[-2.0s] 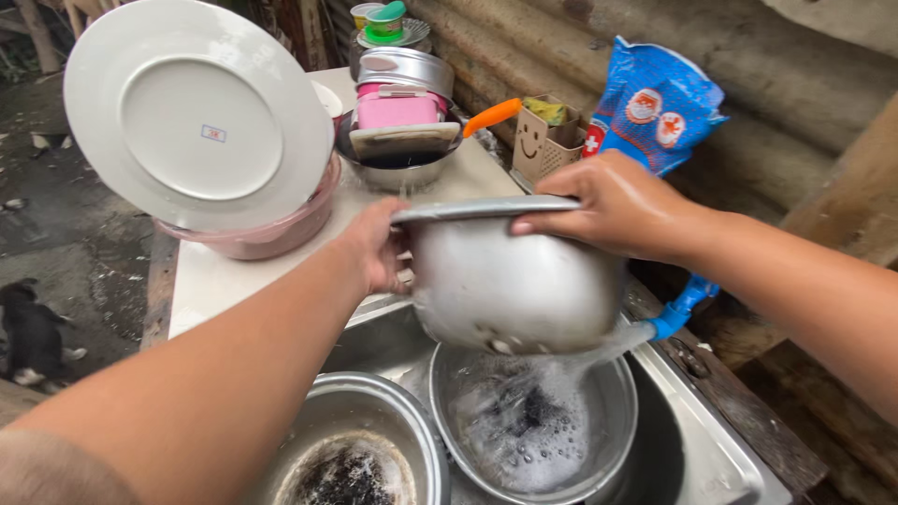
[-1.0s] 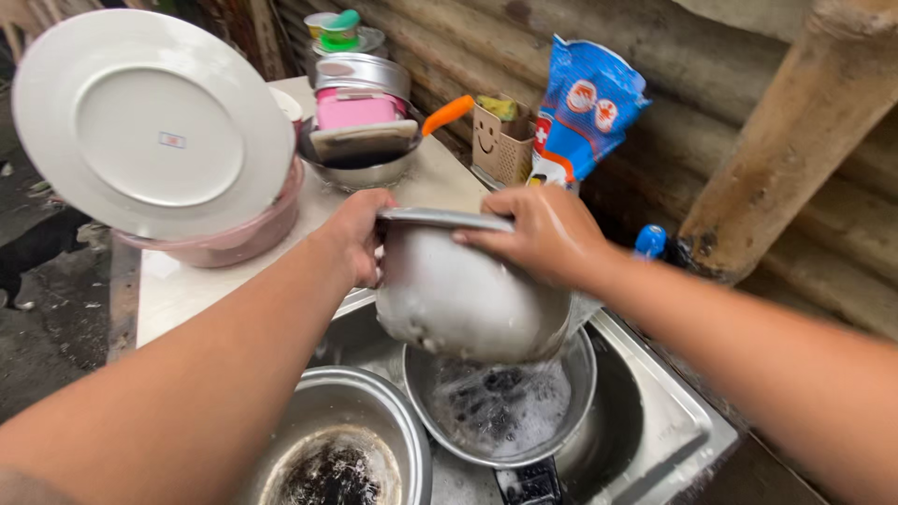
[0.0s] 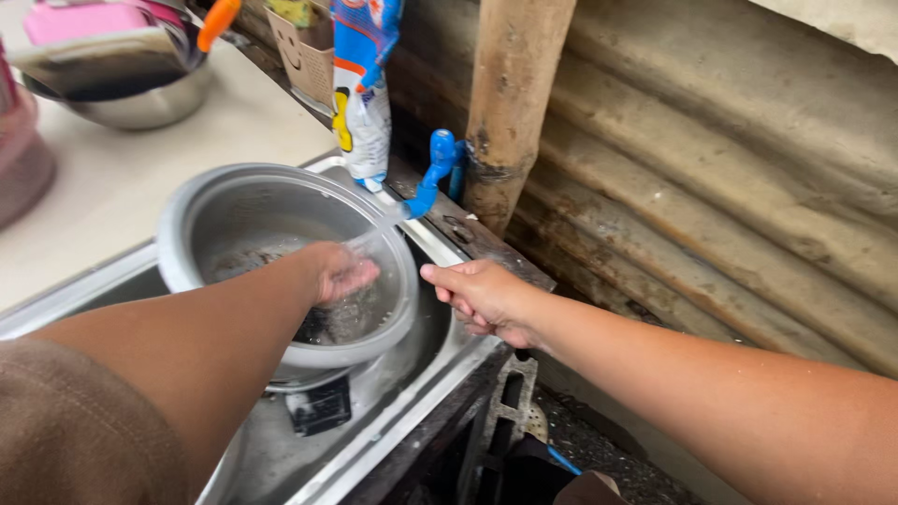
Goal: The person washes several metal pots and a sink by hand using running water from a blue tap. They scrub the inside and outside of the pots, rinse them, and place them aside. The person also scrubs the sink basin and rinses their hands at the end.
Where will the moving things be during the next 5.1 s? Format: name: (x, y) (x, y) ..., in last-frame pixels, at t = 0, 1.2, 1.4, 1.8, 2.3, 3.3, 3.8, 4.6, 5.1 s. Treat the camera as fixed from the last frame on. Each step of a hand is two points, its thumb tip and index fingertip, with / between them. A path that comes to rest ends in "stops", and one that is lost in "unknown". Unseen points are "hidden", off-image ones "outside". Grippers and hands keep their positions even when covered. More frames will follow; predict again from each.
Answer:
dented metal pot with burnt bottom: (285, 267) (337, 246) (341, 245) (349, 252) (359, 243) (371, 172) (322, 199) (285, 271) (374, 260)
left hand: (360, 254)/(364, 256) (262, 291)/(215, 254) (262, 292)/(215, 251) (264, 288)/(224, 251) (273, 278)/(223, 243) (176, 122)/(193, 143) (169, 172)/(215, 186) (383, 246)/(388, 254) (287, 243)/(213, 225)
right hand: (432, 278)/(447, 299) (353, 333)/(365, 320) (375, 340)/(374, 324) (413, 298)/(407, 277) (391, 305)/(363, 273) (384, 117)/(382, 142) (371, 130)/(359, 158) (409, 291)/(399, 276) (447, 290)/(440, 292)

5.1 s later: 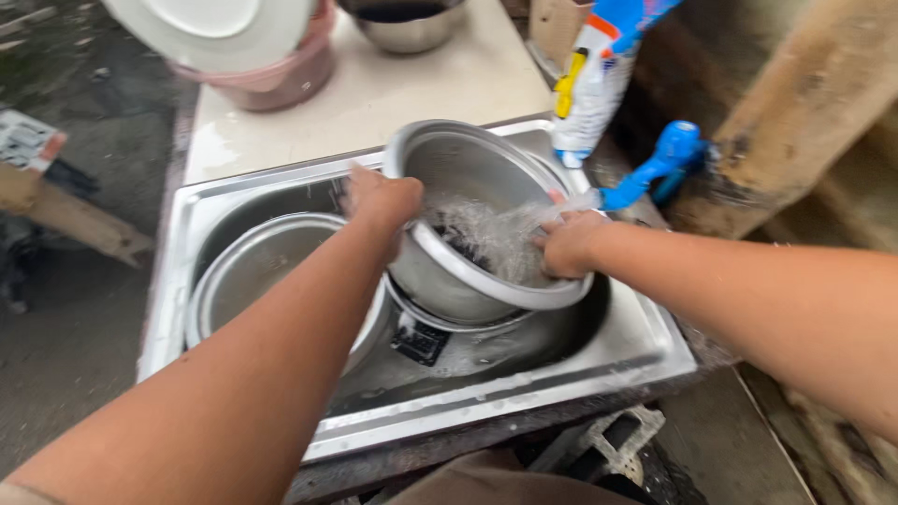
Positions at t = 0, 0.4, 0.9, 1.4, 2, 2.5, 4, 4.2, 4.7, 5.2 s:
dented metal pot with burnt bottom: (484, 222) (468, 208) (471, 211) (476, 206) (472, 211) (475, 207) (350, 420) outside outside outside
left hand: (410, 183)/(354, 146) (389, 199)/(370, 146) (390, 200)/(370, 150) (398, 199)/(383, 155) (398, 198)/(382, 154) (400, 193)/(381, 155) (349, 238)/(375, 224) (231, 405)/(269, 402) outside outside/(18, 277)
right hand: (547, 280)/(538, 278) (489, 298)/(488, 280) (536, 261)/(526, 254) (525, 268)/(522, 263) (532, 257)/(531, 250) (449, 289)/(432, 289) outside outside outside outside

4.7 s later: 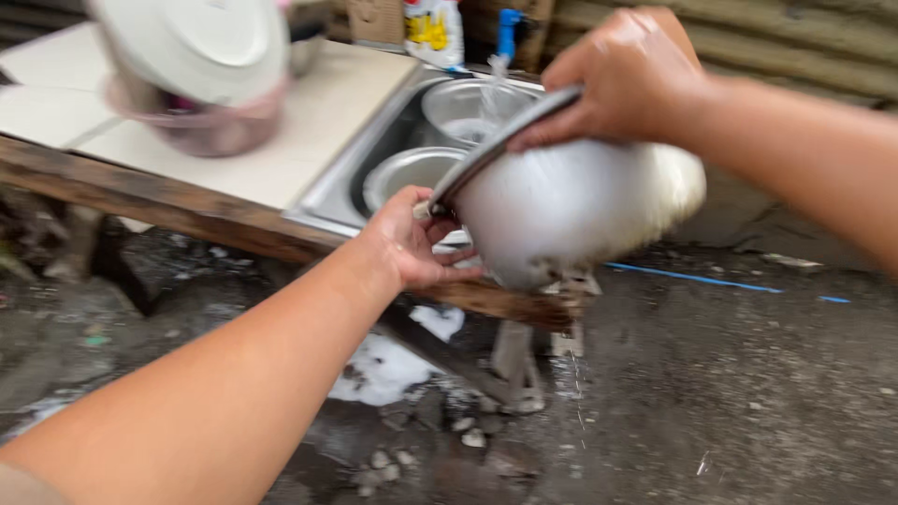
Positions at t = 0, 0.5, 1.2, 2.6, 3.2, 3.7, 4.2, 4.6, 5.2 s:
dented metal pot with burnt bottom: (568, 196) (341, 230) (129, 207) (250, 285) (224, 207) (267, 218) (274, 209) (303, 215) (414, 222)
pink basin of plates and cups: (196, 77) (196, 77) (196, 77) (196, 77) (193, 117) (189, 107) (182, 99) (159, 86) (144, 63)
left hand: (436, 197)/(461, 211) (205, 285)/(248, 285) (16, 365)/(48, 363) (216, 142)/(229, 140) (180, 149)/(195, 149) (224, 171)/(235, 174) (229, 135)/(235, 146) (182, 128)/(195, 146) (368, 139)/(394, 187)
right hand: (523, 152)/(573, 113) (330, 175)/(383, 158) (69, 147)/(163, 125) (270, 237)/(303, 258) (219, 178)/(262, 205) (268, 187)/(299, 209) (275, 179)/(306, 203) (305, 187)/(332, 213) (426, 176)/(458, 196)

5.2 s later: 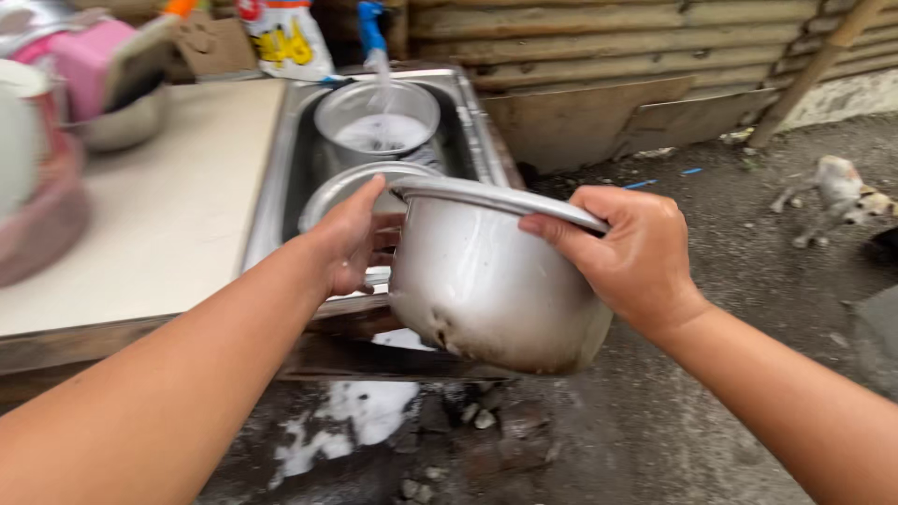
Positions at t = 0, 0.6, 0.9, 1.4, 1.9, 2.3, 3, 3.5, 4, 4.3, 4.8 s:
dented metal pot with burnt bottom: (498, 274) (543, 55) (415, 64) (364, 82) (411, 43) (420, 62) (420, 62) (402, 61) outside (343, 75) (247, 38)
left hand: (380, 181)/(414, 226) (480, 48)/(474, 35) (333, 22)/(314, 16) (283, 70)/(277, 87) (377, 96)/(345, 112) (393, 127)/(396, 137) (399, 137)/(389, 154) (352, 106)/(339, 140) (274, 225)/(288, 226) (226, 358)/(239, 352) (228, 342)/(244, 334)
right hand: (527, 223)/(563, 234) (590, 111)/(578, 56) (589, 73)/(568, 42) (546, 62)/(522, 53) (507, 85)/(492, 92) (493, 93)/(498, 107) (465, 78)/(460, 84) (426, 124)/(412, 122) outside/(377, 8) (301, 37)/(292, 77) outside/(232, 12)

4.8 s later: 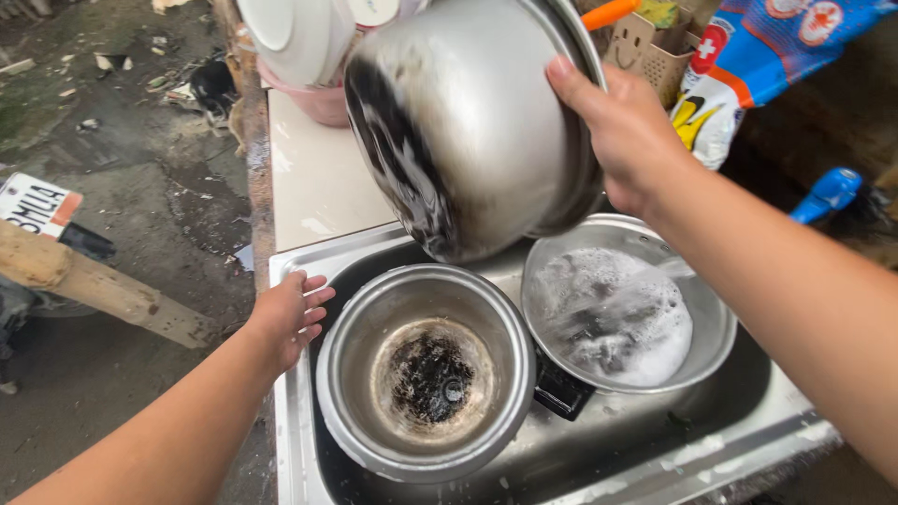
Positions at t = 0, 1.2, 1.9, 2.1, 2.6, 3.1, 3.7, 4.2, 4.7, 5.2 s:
dented metal pot with burnt bottom: (470, 126) (637, 255) (655, 265) (658, 287) (681, 296) (657, 288) stops
steel bowl of dishes and pink lunchbox: (499, 61) (499, 61) (499, 61) (499, 61) (499, 61) (499, 61) (499, 61) (499, 61) (499, 61) (500, 102)
blue plastic tap: (825, 196) (825, 196) (825, 196) (825, 196) (825, 196) (791, 201) (812, 212) stops
left hand: (300, 278)/(326, 282) (394, 159)/(364, 143) (523, 220)/(522, 230) (526, 232)/(528, 253) (619, 205)/(602, 168) (676, 267)/(655, 272) (699, 286)/(678, 283) (676, 285)/(655, 284) (624, 167)/(611, 178) (421, 245)/(402, 228)
right hand: (560, 68)/(543, 83) (652, 339)/(681, 349) (634, 338)/(659, 324) (634, 332)/(656, 306) (766, 209)/(759, 218) (828, 183)/(820, 173) (671, 248)/(663, 239) (698, 228)/(680, 234) (630, 160)/(625, 180) (522, 87)/(519, 118)

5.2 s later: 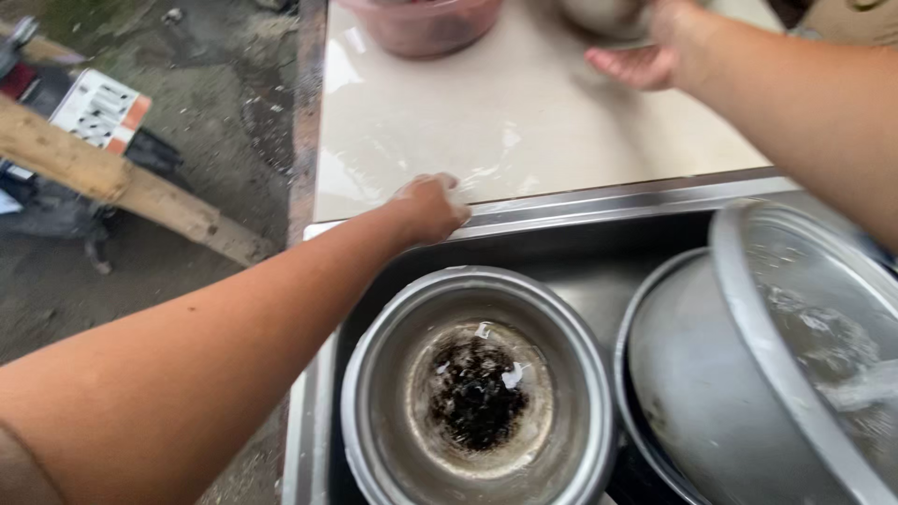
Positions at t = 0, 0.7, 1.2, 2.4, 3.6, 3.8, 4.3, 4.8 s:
dented metal pot with burnt bottom: (779, 362) (779, 362) (779, 362) (779, 362) (779, 362) (779, 362) (835, 384) outside
steel bowl of dishes and pink lunchbox: (610, 17) (641, 27) (570, 76) (519, 86) (378, 90) stops
left hand: (467, 211)/(448, 183) (491, 142)/(478, 153) (429, 111)/(464, 133) (444, 200)/(464, 186) (437, 273)/(437, 266) (641, 244)/(616, 247) (746, 250)/(733, 249) outside/(726, 40)
right hand: outside/(631, 43) (631, 74)/(615, 97) (615, 70)/(591, 128) outside (755, 228)/(745, 231) (765, 389)/(736, 350) (875, 473)/(844, 431) outside

